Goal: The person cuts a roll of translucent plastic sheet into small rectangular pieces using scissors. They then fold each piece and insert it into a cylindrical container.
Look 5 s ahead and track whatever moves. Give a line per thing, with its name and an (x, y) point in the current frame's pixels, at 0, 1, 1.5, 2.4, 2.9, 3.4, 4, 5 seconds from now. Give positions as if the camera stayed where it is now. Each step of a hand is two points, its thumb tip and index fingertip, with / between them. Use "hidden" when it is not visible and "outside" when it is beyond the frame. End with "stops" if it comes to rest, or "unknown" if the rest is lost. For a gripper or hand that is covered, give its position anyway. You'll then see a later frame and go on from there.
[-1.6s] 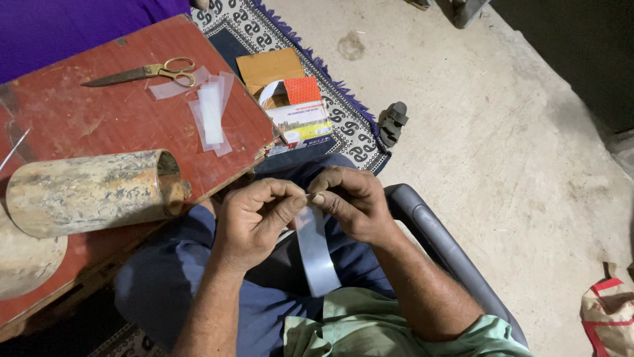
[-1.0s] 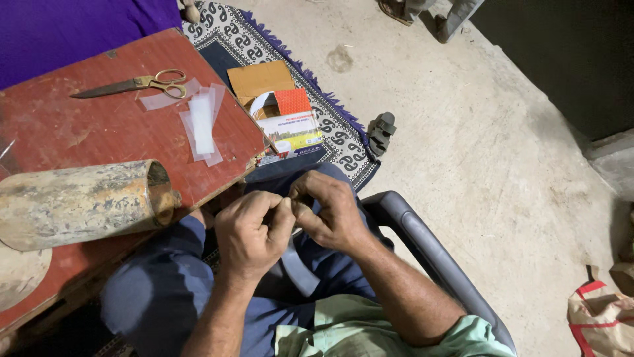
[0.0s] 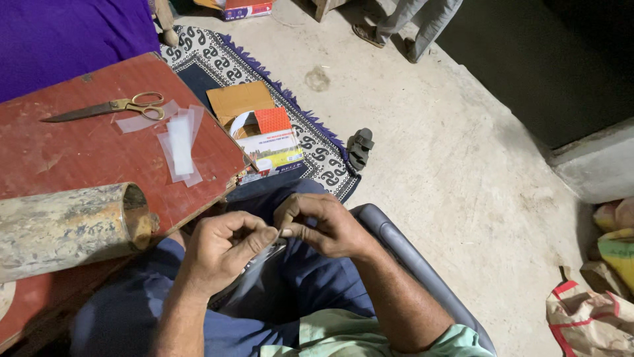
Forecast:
translucent plastic strip: (260, 260) (266, 202) (291, 197) (283, 263) (286, 272) (287, 267) (284, 268) (268, 265)
left hand: (272, 235)/(270, 238) (263, 211)/(257, 204) (295, 233)/(295, 225) (266, 222)/(269, 213) (263, 225)/(265, 219) (270, 225)/(269, 216) (273, 225)/(269, 223) (258, 216)/(263, 219)
right hand: (282, 234)/(287, 229) (300, 179)/(294, 181) (300, 185)/(307, 168) (277, 217)/(273, 215) (280, 224)/(273, 216) (282, 222)/(277, 217) (284, 223)/(282, 222) (287, 209)/(278, 202)

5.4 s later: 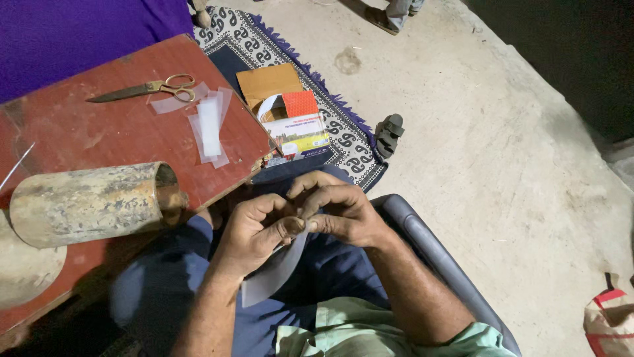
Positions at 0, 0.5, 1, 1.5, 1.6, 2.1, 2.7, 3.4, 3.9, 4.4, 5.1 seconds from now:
translucent plastic strip: (280, 266) (289, 239) (271, 192) (253, 200) (259, 203) (259, 200) (279, 199) (261, 197) (245, 194) (260, 187) (234, 206)
left hand: (298, 222)/(294, 224) (294, 215)/(292, 218) (270, 191)/(262, 199) (243, 183)/(241, 188) (246, 183)/(244, 189) (250, 184)/(248, 192) (253, 192)/(248, 187) (228, 194)/(222, 187) (222, 183)/(227, 179) (227, 186)/(223, 177) (227, 203)/(228, 202)
right hand: (307, 226)/(304, 220) (304, 216)/(304, 211) (305, 193)/(305, 190) (380, 134)/(387, 120) (387, 107)/(393, 101) (295, 125)/(297, 90) (335, 144)/(341, 28) (309, 198)/(303, 205) (306, 184)/(300, 158) unknown

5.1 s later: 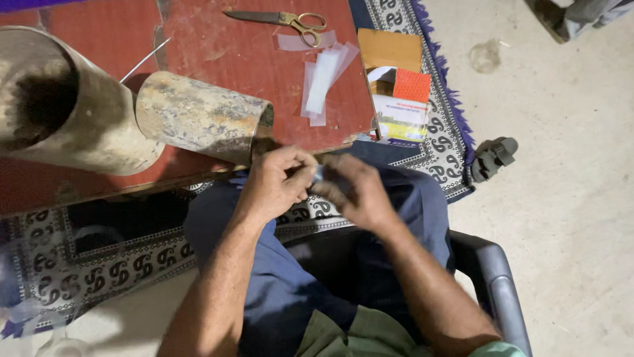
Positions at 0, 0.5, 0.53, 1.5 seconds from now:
translucent plastic strip: (318, 175) (265, 189) (263, 187) (282, 160)
narrow worn metal cylinder: (203, 118) (203, 118) (203, 118) (200, 133)
left hand: (313, 169)/(314, 169) (256, 185)/(259, 181) (255, 183)/(257, 178) (150, 60)/(127, 50)
right hand: (321, 187)/(322, 164) (275, 204)/(275, 183) (273, 202)/(273, 182) (285, 169)/(283, 162)

